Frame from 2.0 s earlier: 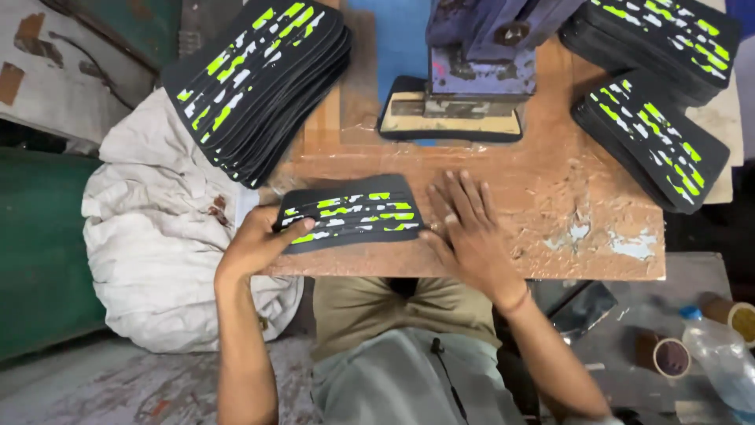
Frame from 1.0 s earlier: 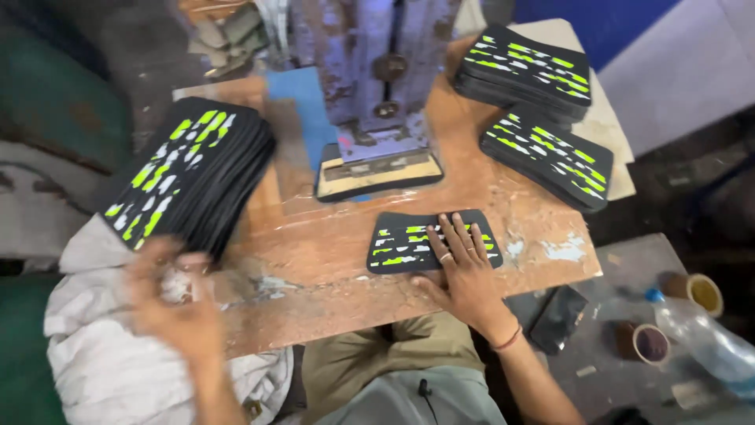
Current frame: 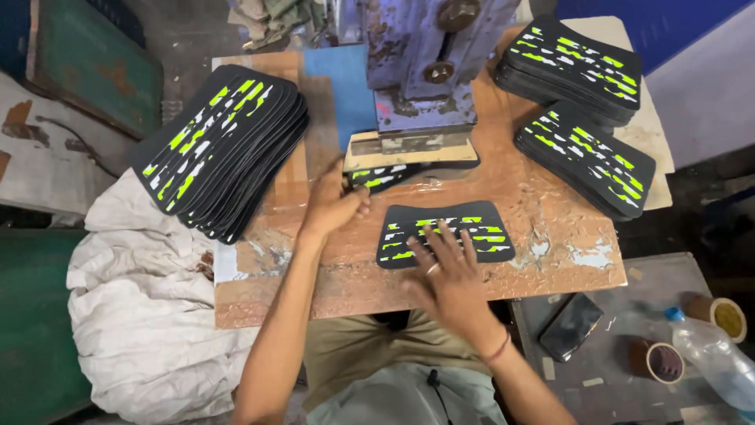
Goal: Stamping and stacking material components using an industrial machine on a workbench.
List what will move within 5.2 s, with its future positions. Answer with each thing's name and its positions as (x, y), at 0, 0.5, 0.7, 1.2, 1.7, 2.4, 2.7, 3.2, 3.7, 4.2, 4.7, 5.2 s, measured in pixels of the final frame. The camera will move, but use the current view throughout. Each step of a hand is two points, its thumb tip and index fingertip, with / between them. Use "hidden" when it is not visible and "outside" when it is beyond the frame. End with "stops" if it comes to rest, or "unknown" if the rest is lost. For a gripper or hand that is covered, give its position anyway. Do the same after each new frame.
black panel with neon and white print: (403, 169) (323, 269) (326, 273) (327, 270) (189, 123) (210, 138) (210, 138) (210, 138) (210, 138) (210, 138) (210, 138) hidden
black panel with neon and white print: (444, 236) (400, 164) (401, 168) (407, 163) (407, 163) (407, 163) (407, 163) (407, 163) (348, 224) (328, 266) (323, 261) (196, 125)
black panel with neon and white print: (589, 155) (589, 155) (589, 155) (589, 155) (577, 149) (454, 235) (453, 234) (462, 232) (472, 228) (401, 165) (394, 162) (394, 162)
left hand: (357, 193)/(361, 166) (286, 273)/(287, 274) (288, 275)/(291, 274) (289, 276)/(292, 268) (159, 174)/(117, 153) (334, 241)/(321, 216) (339, 202)/(311, 171) (329, 210)/(328, 186) (298, 254)/(298, 223) (292, 271)/(293, 273) (287, 267)/(289, 263) (159, 147)/(129, 124)
right hand: (408, 278)/(415, 239) (357, 220)/(365, 172) (348, 229)/(354, 183) (401, 277)/(402, 236) (556, 171)/(613, 136) (428, 257)/(437, 228) (426, 257)/(435, 227) (415, 299)/(425, 248) (423, 289)/(438, 239) (361, 226)/(364, 182) (389, 257)/(390, 213) (411, 277)/(414, 239)

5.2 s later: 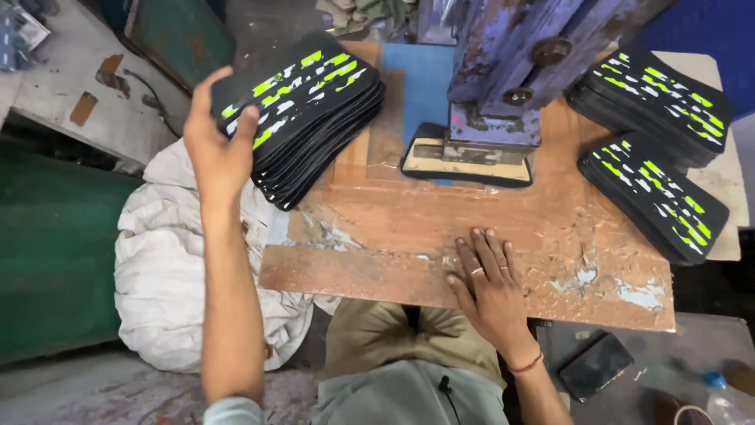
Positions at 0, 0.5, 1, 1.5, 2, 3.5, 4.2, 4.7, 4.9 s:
black panel with neon and white print: (289, 92) (303, 85) (299, 114) (299, 114) (299, 114) hidden hidden hidden hidden
black panel with neon and white print: (466, 165) (466, 165) (466, 165) (467, 167) (370, 255) (299, 105) stops
black panel with neon and white print: (657, 194) (606, 191) (501, 240) (503, 237) (478, 169) (471, 167) (471, 167) (405, 202) (354, 247)
black panel with neon and white print: hidden (657, 187) (657, 187) (657, 187) (657, 187) (560, 237) (506, 235) (513, 243) (513, 189)
left hand: (249, 108)/(228, 82) (299, 153)/(260, 62) (399, 205)/(383, 165) (418, 172)/(414, 151) (332, 257)/(330, 258) (276, 181)/(246, 168) (398, 189)/(377, 154) (361, 230)/(363, 190) (309, 267)/(311, 259)
right hand: (453, 279)/(463, 242) (592, 207)/(598, 177) (469, 256)/(486, 228) (456, 274)/(477, 231) (419, 211)/(440, 170) (530, 267)/(545, 234) (466, 264)/(482, 233) (445, 303)/(470, 254) (449, 233)/(477, 186)

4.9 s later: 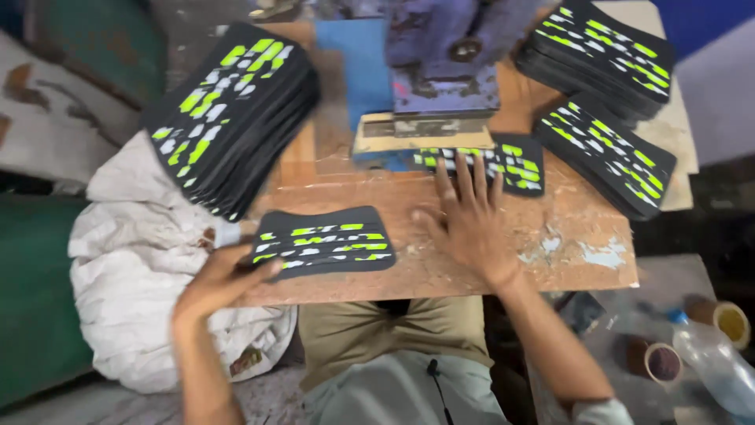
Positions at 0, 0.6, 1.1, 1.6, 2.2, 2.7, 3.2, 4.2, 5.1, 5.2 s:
black panel with neon and white print: (323, 242) (333, 236) (285, 165) (236, 100) (236, 100) (236, 100) (236, 100) (236, 100) hidden hidden
black panel with neon and white print: (478, 164) (427, 145) (427, 145) (427, 145) (427, 145) (435, 138) (327, 247) (291, 186) (233, 101) (233, 101)
black panel with neon and white print: (608, 150) (608, 150) (608, 150) (608, 141) (541, 221) (462, 222) (453, 144) (432, 151) stops
black panel with neon and white print: hidden hidden hidden hidden hidden (557, 227) (557, 227) (557, 227) (467, 231) (466, 232)
left hand: (277, 268)/(280, 259) (294, 248)/(294, 246) (241, 203)/(234, 194) (308, 218)/(300, 198) (336, 212)/(322, 180) (381, 158)/(372, 128) (290, 256)/(285, 258) (246, 210)/(238, 202) (351, 218)/(340, 195) (349, 217)/(338, 194)
right hand: (419, 217)/(442, 164) (396, 235)/(405, 187) (425, 266)/(433, 227) (581, 166)/(647, 131) (517, 231)/(524, 222) (425, 272)/(434, 241) (400, 196)/(422, 147) (428, 263)/(426, 233) (431, 252)/(438, 229) (433, 249)/(440, 231)

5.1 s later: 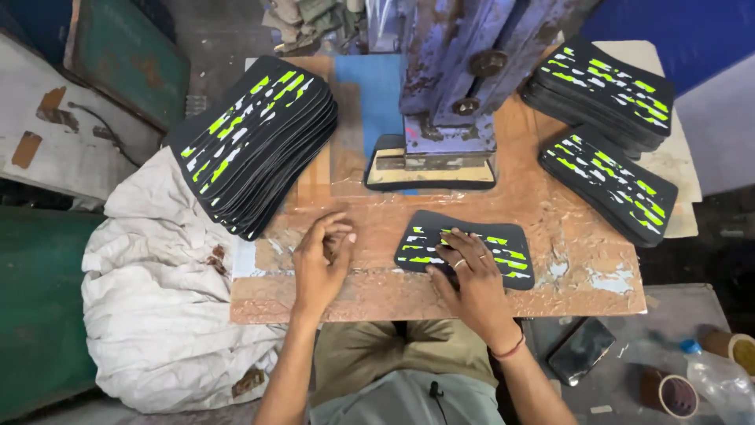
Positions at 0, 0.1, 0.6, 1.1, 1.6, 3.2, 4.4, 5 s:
black panel with neon and white print: (429, 172) (429, 172) (432, 167) (338, 260) (350, 263) (235, 125) stops
black panel with neon and white print: (465, 250) (464, 251) (463, 247) (500, 209) (426, 171) (419, 162) (331, 264) (340, 253)
black panel with neon and white print: (611, 182) (611, 182) (611, 182) (611, 182) (611, 182) (454, 234) (486, 188) (428, 168)
left hand: (352, 236)/(342, 214) (351, 235)/(340, 212) (379, 179)/(367, 142) (286, 296)/(290, 265) (311, 268)/(310, 270) unknown
right hand: (430, 271)/(437, 248) (432, 267)/(438, 250) (432, 269)/(437, 250) (437, 257)/(463, 209) (367, 226)/(378, 181) (439, 259)/(450, 229) (422, 232)/(448, 184) (393, 250)/(401, 205)

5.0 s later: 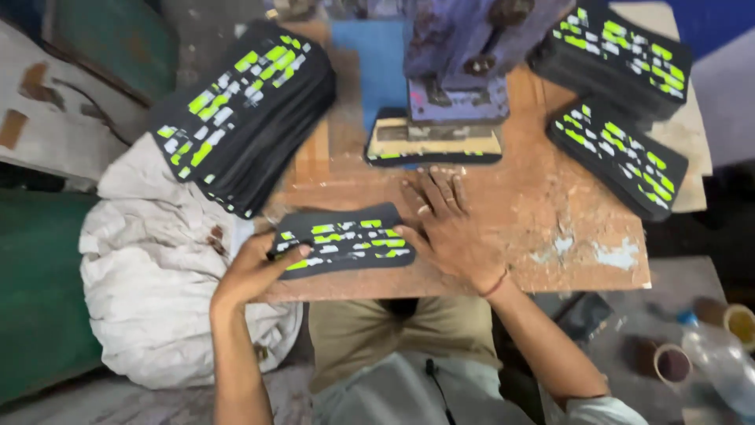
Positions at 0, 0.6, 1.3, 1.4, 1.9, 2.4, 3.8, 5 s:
black panel with neon and white print: (342, 240) (322, 226) (236, 107) (236, 107) (236, 107) (236, 107) hidden hidden
black panel with neon and white print: (433, 144) (433, 144) (433, 144) (433, 144) (433, 144) (346, 244) (224, 119) (231, 109)
black panel with neon and white print: (619, 153) (619, 153) (476, 228) (477, 229) (477, 223) (492, 197) (431, 143) (432, 148)
black panel with neon and white print: hidden hidden (599, 170) (599, 170) (599, 170) (599, 170) (599, 170) (460, 234)
left hand: (307, 256)/(308, 248) (275, 234)/(271, 225) (349, 226)/(342, 202) (355, 228)/(348, 208) (375, 167)/(357, 132) (290, 269)/(296, 248) (193, 159)/(187, 154) (377, 169)/(359, 132)
right hand: (397, 235)/(406, 189) (464, 251)/(472, 212) (438, 261)/(452, 223) (437, 255)/(450, 220) (438, 250)/(449, 216) (431, 264)/(452, 210) (522, 217)/(551, 180) (432, 257)/(441, 226)

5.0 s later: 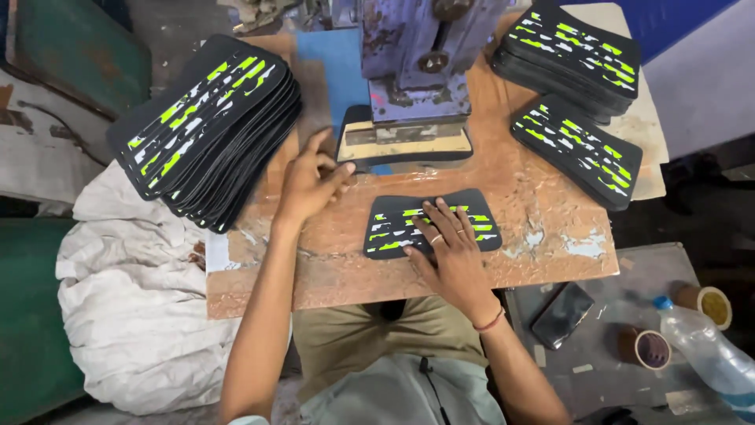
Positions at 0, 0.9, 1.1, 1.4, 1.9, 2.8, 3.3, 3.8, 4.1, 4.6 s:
black panel with neon and white print: (403, 144) (317, 252) (318, 255) (312, 248) (228, 144) (197, 111) stops
black panel with neon and white print: (431, 224) (397, 150) (395, 151) (401, 141) (401, 141) (401, 141) (406, 140) (310, 248) (316, 247) (316, 244)
black panel with neon and white print: (578, 146) (578, 146) (578, 146) (578, 146) (578, 146) (453, 217) (449, 220) (449, 161) (398, 152) (399, 149)
left hand: (350, 168)/(331, 132) (278, 256)/(281, 258) (282, 259)/(284, 254) (276, 257)/(280, 249) (189, 184)/(182, 178) (323, 209)/(307, 184) (351, 165)/(338, 133) (272, 278)/(274, 264) (284, 262)/(284, 261) (283, 264)/(284, 257)
right hand: (409, 251)/(416, 220) (350, 209)/(357, 161) (356, 216)/(363, 170) (385, 261)/(388, 216) (419, 255)/(417, 216) (417, 248)/(428, 215) (414, 251)/(424, 217) (393, 220)/(412, 168) (343, 213)/(354, 166) (387, 265)/(391, 222)

